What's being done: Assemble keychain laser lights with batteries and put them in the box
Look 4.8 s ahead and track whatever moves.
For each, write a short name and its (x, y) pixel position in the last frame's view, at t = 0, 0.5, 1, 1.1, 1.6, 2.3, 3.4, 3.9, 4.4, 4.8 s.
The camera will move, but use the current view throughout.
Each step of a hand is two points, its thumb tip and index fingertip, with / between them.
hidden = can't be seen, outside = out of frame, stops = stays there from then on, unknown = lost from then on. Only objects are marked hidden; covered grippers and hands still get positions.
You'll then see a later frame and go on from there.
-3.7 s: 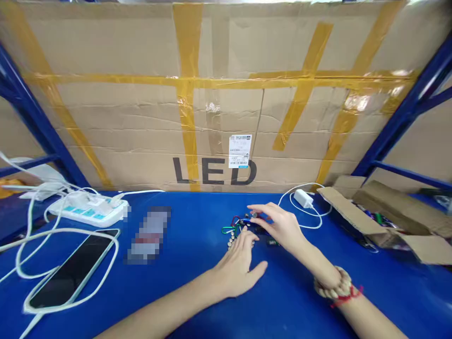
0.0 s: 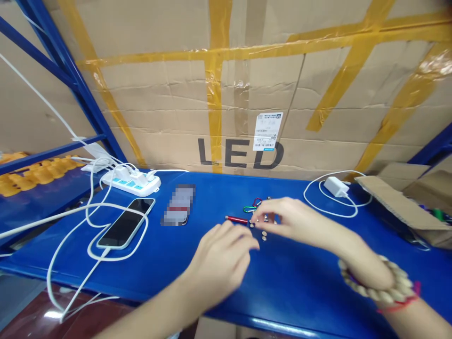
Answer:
red laser light body: (238, 220) (246, 221) (243, 226) (246, 226) stops
left hand: (250, 239)/(253, 231) (246, 224)/(250, 223) (250, 225)/(248, 229) (253, 225)/(253, 228) (257, 229)/(259, 237) (256, 229)/(258, 231) (253, 229)/(257, 231) (256, 229)/(257, 231) stops
right hand: (260, 225)/(256, 223) (255, 223)/(252, 225) (255, 221)/(254, 223) (256, 223)/(254, 224) (255, 220)/(253, 219) (257, 224)/(254, 220) (259, 234)/(265, 229) (267, 235)/(262, 235) (268, 231)/(257, 228) (265, 224)/(260, 224)

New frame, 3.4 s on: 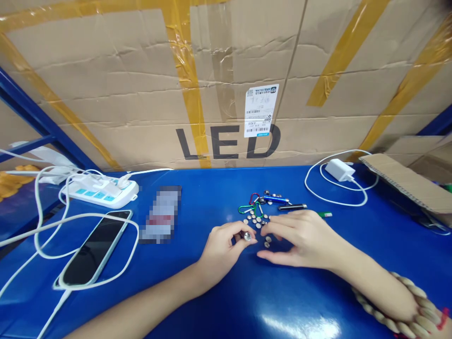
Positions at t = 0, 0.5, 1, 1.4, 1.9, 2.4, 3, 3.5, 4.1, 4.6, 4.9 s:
silver button battery: (268, 239) (262, 242) (262, 236) (260, 228) (249, 234) (248, 235) hidden hidden hidden hidden hidden
silver button battery: hidden hidden hidden hidden hidden hidden (272, 240) (259, 229) hidden hidden hidden
left hand: (252, 237)/(256, 241) (254, 238)/(256, 240) (256, 239)/(260, 235) (257, 240)/(259, 237) (258, 244)/(251, 251) (254, 241)/(256, 244) (258, 241)/(259, 242) (259, 242)/(259, 243) (257, 238)/(258, 241) (248, 229)/(255, 235) (248, 230)/(257, 230)
right hand: (259, 249)/(266, 239) (269, 242)/(263, 243) (269, 237)/(256, 234) (265, 227)/(259, 228) (257, 237)/(249, 235) (255, 241)/(250, 240) (274, 245)/(272, 241) (264, 232)/(258, 229) (271, 213)/(265, 211) (265, 222)/(262, 213) (269, 222)/(263, 221)

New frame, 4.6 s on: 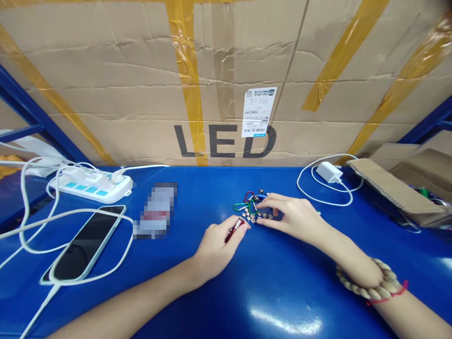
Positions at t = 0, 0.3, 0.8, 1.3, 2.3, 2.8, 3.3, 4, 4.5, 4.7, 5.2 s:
red laser light body: (234, 229) (236, 227) (236, 223) (238, 224) (234, 228) (238, 233) (239, 235) (234, 228) (230, 224) (228, 221) (227, 221)
red carabiner with end cap: (249, 197) (249, 197) (249, 197) (249, 197) (249, 197) (249, 197) (249, 197) (249, 197) (249, 197) (249, 201) (253, 209)
silver end cap: (258, 218) (259, 217) (250, 218) (250, 220) (248, 221) (252, 231) (253, 232) (258, 213) hidden hidden hidden
left hand: (243, 225)/(249, 231) (243, 226)/(251, 226) (244, 224)/(249, 222) (243, 223)/(251, 224) (244, 224)/(254, 230) (248, 235)/(252, 240) (246, 236)/(252, 237) (244, 223)/(251, 218) (247, 225)/(243, 224) (245, 227)/(235, 226) (243, 226)/(235, 224)
right hand: (259, 219)/(257, 210) (262, 219)/(257, 218) (251, 222)/(254, 217) (253, 219)/(245, 214) (248, 226)/(251, 220) (253, 235)/(256, 240) (249, 235)/(264, 242) (256, 208)/(262, 222) (257, 206)/(248, 200) (257, 204)/(251, 205) (252, 212)/(255, 208)

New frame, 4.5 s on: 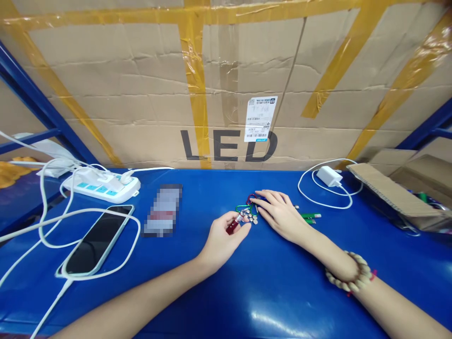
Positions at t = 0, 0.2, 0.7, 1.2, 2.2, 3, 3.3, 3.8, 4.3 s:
red laser light body: (234, 224) (232, 221) (231, 221) (232, 221) (232, 218) (237, 225) (234, 222) (247, 225) (231, 219)
red carabiner with end cap: (251, 199) (252, 202) (256, 210) (257, 209) (253, 215) (253, 237) (251, 231) (253, 218) (252, 215)
left hand: (250, 224)/(247, 224) (249, 227)/(238, 226) (247, 226)/(239, 224) (247, 226)/(239, 224) (254, 216)/(238, 224) (253, 226)/(241, 235) (253, 220)/(239, 228) (252, 224)/(254, 241) (249, 214)/(237, 225)
right hand: (259, 208)/(250, 202) (259, 206)/(253, 207) (254, 213)/(257, 210) (259, 211)/(257, 213) (251, 225)/(251, 213) (249, 239)/(247, 244) (252, 230)/(247, 237) (260, 224)/(245, 215) (254, 219)/(242, 201)

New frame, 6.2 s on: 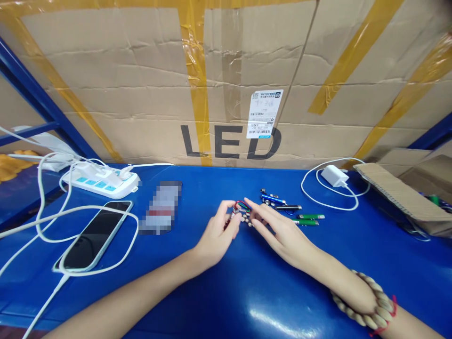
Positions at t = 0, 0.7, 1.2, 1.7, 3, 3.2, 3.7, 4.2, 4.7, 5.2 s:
red laser light body: (230, 219) (213, 211) (204, 207) stops
red carabiner with end cap: (237, 206) (220, 199) (211, 195) stops
blue laser light body: (274, 199) (273, 199) (272, 200) (266, 201) (232, 219) (235, 220) (240, 229) (237, 223) (239, 223) (239, 226)
silver button battery: hidden hidden hidden hidden hidden hidden (252, 225) (250, 221) (253, 214) (249, 221)
left hand: (240, 211)/(241, 210) (218, 202)/(221, 191) (239, 222)/(248, 223) (246, 224)/(248, 229) (244, 216)/(249, 215) (243, 219)/(248, 217) (246, 227)/(251, 230) (243, 220)/(246, 222) (250, 225)/(251, 219) (252, 226)/(252, 221)
right hand: (254, 221)/(243, 199) (278, 205)/(274, 198) (275, 204)/(277, 199) (272, 202)/(274, 206) (248, 230)/(249, 221) (250, 230)/(250, 223) (254, 226)/(252, 225) (252, 223)/(251, 223) (258, 216)/(251, 213) (258, 224)/(250, 222)

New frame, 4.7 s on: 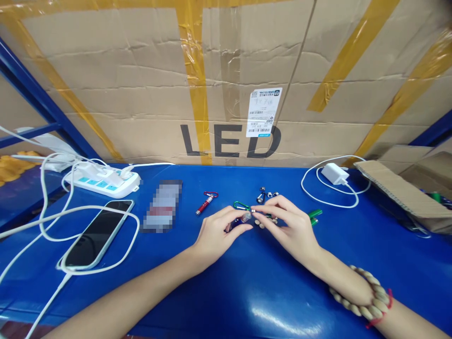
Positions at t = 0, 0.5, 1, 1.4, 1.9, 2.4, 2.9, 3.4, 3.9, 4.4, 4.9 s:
blue laser light body: (239, 221) (238, 224) (238, 225) (235, 222) (237, 224) (236, 228) (236, 230) (236, 223) (233, 222) (236, 230) (236, 232)
silver button battery: (253, 212) (249, 219) (247, 224) hidden hidden hidden hidden hidden hidden hidden hidden
silver button battery: hidden hidden hidden hidden (249, 223) (250, 212) (248, 226) (243, 221) hidden hidden hidden
left hand: (250, 223)/(251, 217) (252, 224)/(252, 219) (249, 224)/(251, 223) (240, 219)/(248, 222) (246, 224)/(250, 223) (247, 229)/(249, 225) (249, 230)/(252, 228) (243, 224)/(248, 225) (243, 220)/(250, 218) (246, 230)/(249, 232) (246, 225)/(251, 232)
right hand: (257, 214)/(251, 211) (257, 222)/(249, 220) (252, 227)/(249, 225) (250, 224)/(249, 213) (249, 227)/(250, 226) (255, 215)/(251, 215) (255, 227)/(249, 225) (252, 225)/(249, 221) (262, 222)/(253, 223) (251, 230)/(245, 229) (279, 191)/(273, 191)

